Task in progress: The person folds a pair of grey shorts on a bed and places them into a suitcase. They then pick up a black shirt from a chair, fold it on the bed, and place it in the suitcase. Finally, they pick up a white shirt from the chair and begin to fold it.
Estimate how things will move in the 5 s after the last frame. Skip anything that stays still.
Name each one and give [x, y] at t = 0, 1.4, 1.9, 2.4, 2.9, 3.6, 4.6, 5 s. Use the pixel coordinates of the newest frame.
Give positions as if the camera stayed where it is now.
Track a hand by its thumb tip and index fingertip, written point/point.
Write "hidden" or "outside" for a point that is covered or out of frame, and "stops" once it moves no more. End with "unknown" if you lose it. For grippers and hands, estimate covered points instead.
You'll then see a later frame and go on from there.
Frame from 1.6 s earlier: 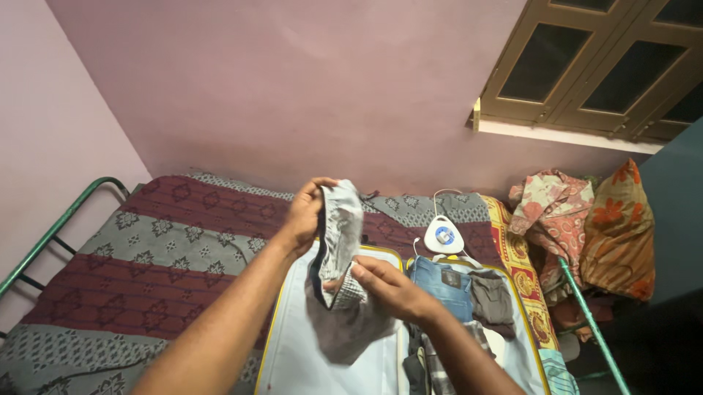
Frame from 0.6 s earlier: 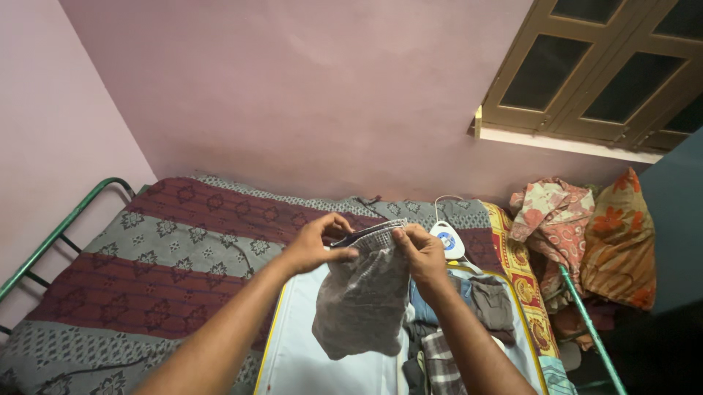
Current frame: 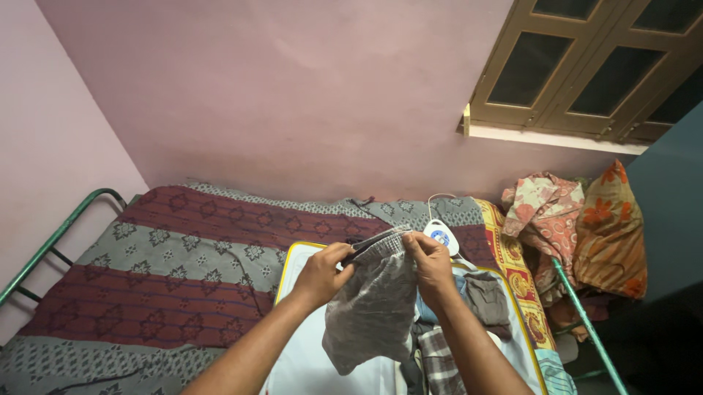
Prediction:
grey patterned shorts: [371, 302] [373, 291] [354, 282] [354, 280] [376, 272] [374, 244] [369, 286] [391, 300]
left hand: [352, 267]/[351, 250] [390, 266]/[389, 242] [360, 222]/[350, 202] [313, 202]/[300, 201] [349, 235]/[333, 213] [358, 272]/[366, 266] [353, 259]/[374, 250] [404, 278]/[360, 235]
right hand: [406, 238]/[399, 241] [396, 264]/[408, 237] [392, 301]/[385, 295] [418, 290]/[410, 283] [422, 254]/[413, 250] [395, 265]/[391, 251] [374, 263]/[374, 246] [404, 283]/[370, 273]

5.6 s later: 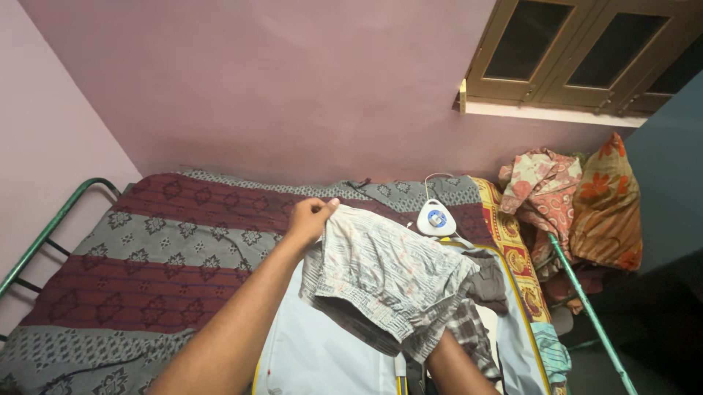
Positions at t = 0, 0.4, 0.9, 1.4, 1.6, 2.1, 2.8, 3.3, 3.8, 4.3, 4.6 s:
grey patterned shorts: [390, 276] [394, 273] [357, 265] [363, 281] [378, 288] [443, 342] [496, 322] [486, 337] [478, 345] [468, 341] [466, 342]
left hand: [336, 199]/[328, 214] [431, 279]/[409, 230] [325, 251]/[349, 229] [333, 258]/[371, 255] [354, 263]/[394, 268] [450, 316]/[456, 316] [514, 331]/[495, 292] [474, 348]/[471, 334] [460, 363]/[460, 347] [451, 347]/[456, 331] [453, 345]/[458, 333]
right hand: [422, 258]/[386, 245] [431, 263]/[395, 239] [330, 255]/[349, 232] [339, 276]/[369, 251] [363, 287]/[388, 267] [456, 321]/[441, 323] [517, 329]/[501, 327] [490, 337]/[492, 334] [465, 372]/[469, 340] [472, 389]/[464, 331] [464, 369]/[463, 339]

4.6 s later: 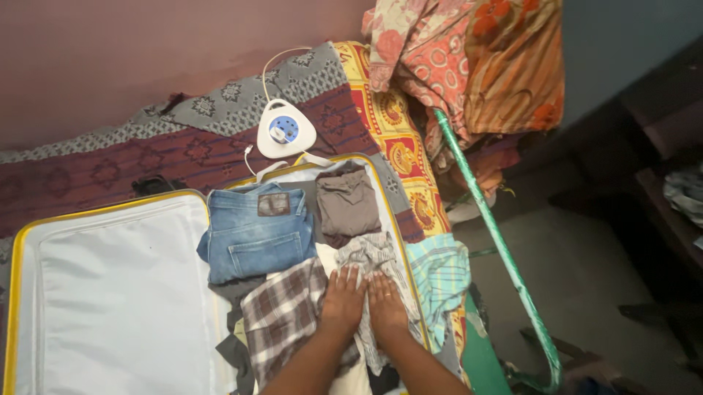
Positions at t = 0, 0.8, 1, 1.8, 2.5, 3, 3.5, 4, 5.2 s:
grey patterned shorts: [376, 285] [379, 312] stops
left hand: [359, 298]/[365, 277] [344, 370]/[357, 331] [342, 387]/[359, 354] outside outside unknown
right hand: [379, 318]/[373, 280] outside/[410, 361] outside/[429, 388] outside outside outside outside outside outside

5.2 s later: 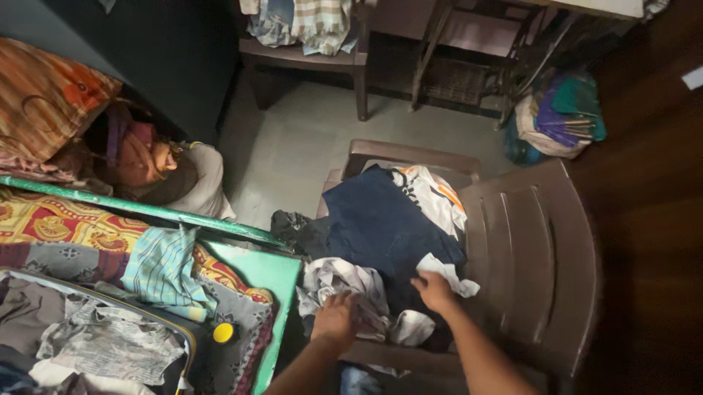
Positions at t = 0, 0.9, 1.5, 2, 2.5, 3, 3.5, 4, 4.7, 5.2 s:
black T-shirt: [426, 302] [260, 230] outside outside outside outside outside outside outside outside
grey and white checked garment: [345, 294] [302, 309] [302, 309] hidden hidden hidden hidden hidden hidden hidden
left hand: [355, 323]/[355, 292] [150, 307]/[132, 280] unknown
right hand: [412, 279]/[421, 274] [178, 94]/[156, 100] unknown

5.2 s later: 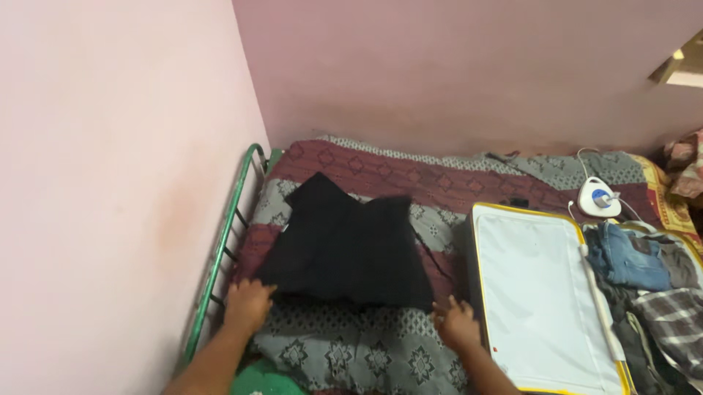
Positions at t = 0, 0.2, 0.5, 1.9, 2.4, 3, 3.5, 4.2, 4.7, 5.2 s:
black T-shirt: [346, 250] [318, 271] [318, 271] [318, 271] [304, 278] [300, 281] [290, 281] [273, 273] [296, 271] [325, 239]
left hand: [270, 306]/[275, 287] [272, 352]/[270, 337] [276, 363]/[274, 353] [296, 279]/[277, 237] [293, 278]/[271, 237] [292, 276]/[272, 235] [288, 279]/[269, 235] [380, 298]/[359, 281] [358, 361]/[350, 352] [274, 241]/[278, 238]
right hand: [433, 318]/[433, 303] [416, 356]/[420, 343] [415, 372]/[416, 365] [340, 274]/[349, 243] [368, 191]/[382, 194] [416, 228]/[427, 232] [406, 236]/[412, 238] [396, 239]/[406, 238] [405, 239]/[405, 241] [409, 148]/[414, 164]

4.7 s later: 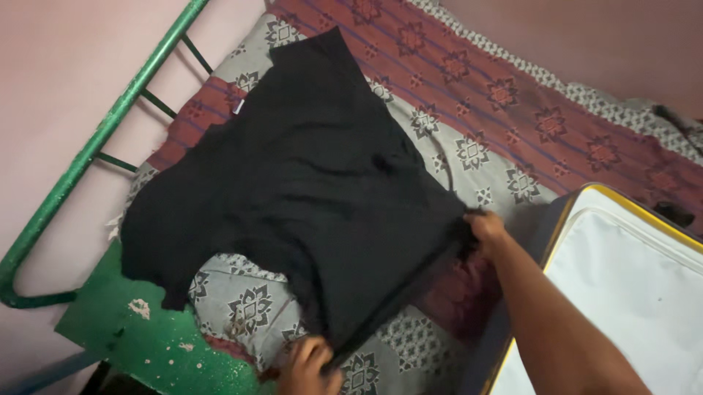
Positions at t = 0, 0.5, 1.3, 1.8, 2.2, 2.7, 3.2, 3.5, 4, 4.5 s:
black T-shirt: [308, 197] [347, 186] [386, 130] [371, 202] [362, 161] stops
left hand: [333, 369]/[326, 353] [218, 202]/[233, 194] [203, 261]/[209, 231] [240, 314]/[252, 300] [304, 271]/[306, 244] [320, 199]/[311, 162] [315, 197]/[308, 164] [311, 202]/[308, 164] [307, 208]/[303, 171] [316, 209]/[310, 169]
right hand: [463, 215]/[462, 215] [563, 78]/[552, 115] [561, 256]/[562, 246] [453, 332]/[447, 313] [410, 242]/[418, 238] [348, 166]/[349, 130] [399, 57]/[425, 23] [363, 158]/[381, 122] [386, 271]/[429, 263] [357, 161]/[377, 122]

